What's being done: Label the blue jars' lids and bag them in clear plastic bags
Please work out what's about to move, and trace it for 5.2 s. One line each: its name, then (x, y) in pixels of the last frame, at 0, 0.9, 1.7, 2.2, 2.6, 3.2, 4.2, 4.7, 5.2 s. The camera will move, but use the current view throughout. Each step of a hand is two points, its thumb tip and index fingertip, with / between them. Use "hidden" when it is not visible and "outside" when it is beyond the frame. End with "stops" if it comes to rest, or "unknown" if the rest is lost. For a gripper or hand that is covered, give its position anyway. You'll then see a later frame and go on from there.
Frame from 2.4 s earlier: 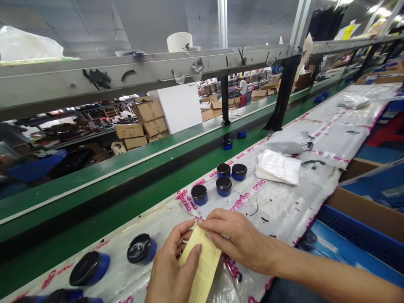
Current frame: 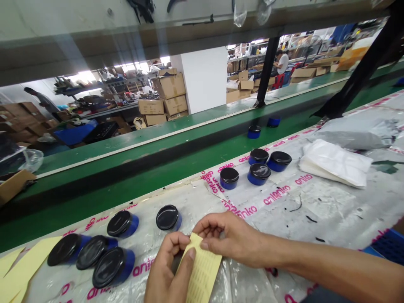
left hand: (194, 243)/(188, 243) (202, 246)/(192, 240) (200, 247)/(194, 240) (201, 248)/(195, 240) (199, 246)/(190, 234) (200, 248)/(192, 235) (199, 249)/(198, 247) (199, 248)/(198, 247) (199, 243)/(199, 240)
right hand: (202, 248)/(195, 241) (206, 247)/(192, 243) (210, 247)/(199, 241) (211, 247)/(202, 247) (210, 245)/(201, 245) (211, 246)/(199, 246) (214, 249)/(203, 248) (212, 248)/(202, 247) (205, 242)/(199, 243)

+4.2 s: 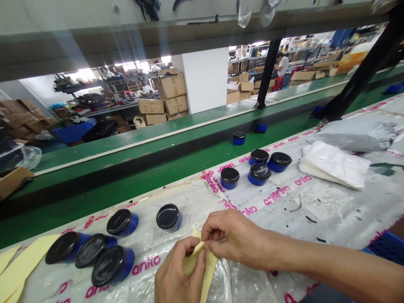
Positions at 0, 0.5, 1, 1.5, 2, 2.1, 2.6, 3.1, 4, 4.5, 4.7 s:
yellow label sheet: (203, 269) (204, 269) (203, 269) (203, 270) (204, 270) (203, 271) (204, 270) (205, 270) (204, 268) (206, 256) (206, 252)
left hand: (200, 248)/(198, 245) (200, 246)/(199, 245) (200, 241)/(199, 239) (199, 234)/(199, 250) (198, 230)/(198, 254) (199, 230)/(197, 255) (199, 232)/(200, 254) (198, 231)/(199, 252) (199, 232)/(198, 243) (203, 223)/(194, 223) (201, 222)/(189, 215)
right hand: (214, 247)/(204, 246) (213, 246)/(203, 245) (206, 241)/(200, 242) (204, 241)/(200, 245) (204, 243)/(197, 242) (204, 242)/(198, 244) (210, 242)/(204, 245) (208, 239)/(206, 243) (209, 240)/(204, 241) (208, 226)/(203, 227) (209, 228)/(203, 218)

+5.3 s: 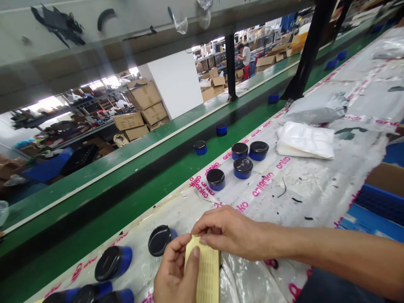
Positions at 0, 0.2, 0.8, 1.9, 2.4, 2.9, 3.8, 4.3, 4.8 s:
yellow label sheet: (206, 271) (206, 272) (209, 271) (209, 272) (209, 272) (210, 272) (211, 274) (209, 280) (209, 281)
right hand: (205, 241)/(194, 240) (209, 243)/(193, 241) (212, 244)/(204, 245) (211, 243)/(200, 242) (206, 250)/(200, 248) (208, 246)/(203, 243) (210, 242)/(210, 245) (208, 244)/(208, 245) (209, 242)/(206, 244)

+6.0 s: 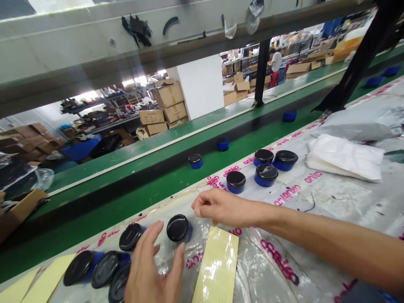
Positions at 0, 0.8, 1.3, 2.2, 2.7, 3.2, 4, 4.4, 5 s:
blue jar with black lid: (179, 229) (183, 229) (184, 234) (188, 233) (185, 235) stops
left hand: (184, 242)/(164, 223) (190, 230)/(176, 217) (194, 233)/(179, 217) (195, 239)/(183, 214) (198, 231)/(182, 220) (197, 229)/(183, 220) (195, 229)/(183, 220) stops
right hand: (200, 216)/(200, 220) (195, 224)/(196, 230) (200, 227)/(197, 232) (197, 217)/(194, 220) (197, 229)/(196, 234) (195, 230)/(194, 234) (195, 229)/(195, 234) (195, 229)/(194, 234) (195, 231)/(192, 236)

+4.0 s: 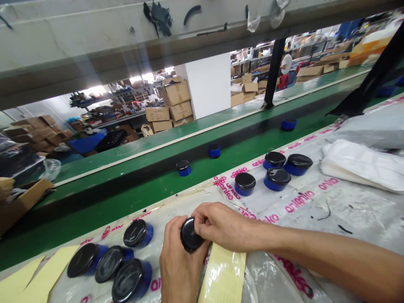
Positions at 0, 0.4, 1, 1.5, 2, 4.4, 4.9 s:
blue jar with black lid: (191, 235) (191, 235) (192, 235) (191, 235) (189, 235) hidden (182, 226)
clear plastic bag: hidden hidden hidden hidden hidden (363, 151) (270, 163)
left hand: (203, 229)/(190, 219) (203, 228)/(189, 219) (201, 230)/(188, 220) (202, 228)/(186, 219) (196, 238)/(184, 219) unknown
right hand: (203, 229)/(202, 234) (203, 229)/(201, 234) (202, 230)/(199, 236) (193, 232)/(196, 224) (198, 208)/(197, 207) (354, 155)/(353, 158) (267, 173)/(265, 178)

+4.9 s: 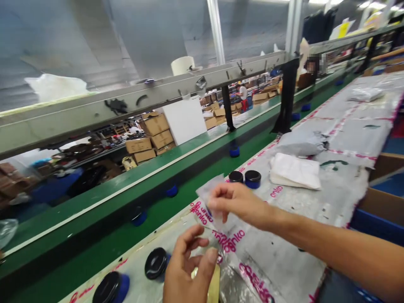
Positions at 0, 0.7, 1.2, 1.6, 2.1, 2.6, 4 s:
blue jar with black lid: (157, 264) (157, 264) (157, 264) (157, 264) (157, 269) (155, 273) (154, 268)
clear plastic bag: (211, 194) (153, 242) (143, 247) (155, 265) (157, 269) (151, 272) (153, 262)
left hand: (208, 243)/(198, 230) (141, 254)/(143, 254) (127, 278)/(135, 269) (139, 298)/(146, 290) (146, 302)/(148, 285) (157, 291)/(153, 285) (152, 286)/(148, 288)
right hand: (207, 204)/(212, 205) (158, 240)/(163, 237) (161, 248)/(162, 243) (171, 263)/(174, 262) (175, 268)/(179, 266) (170, 267)/(167, 262) (165, 267)/(174, 261)

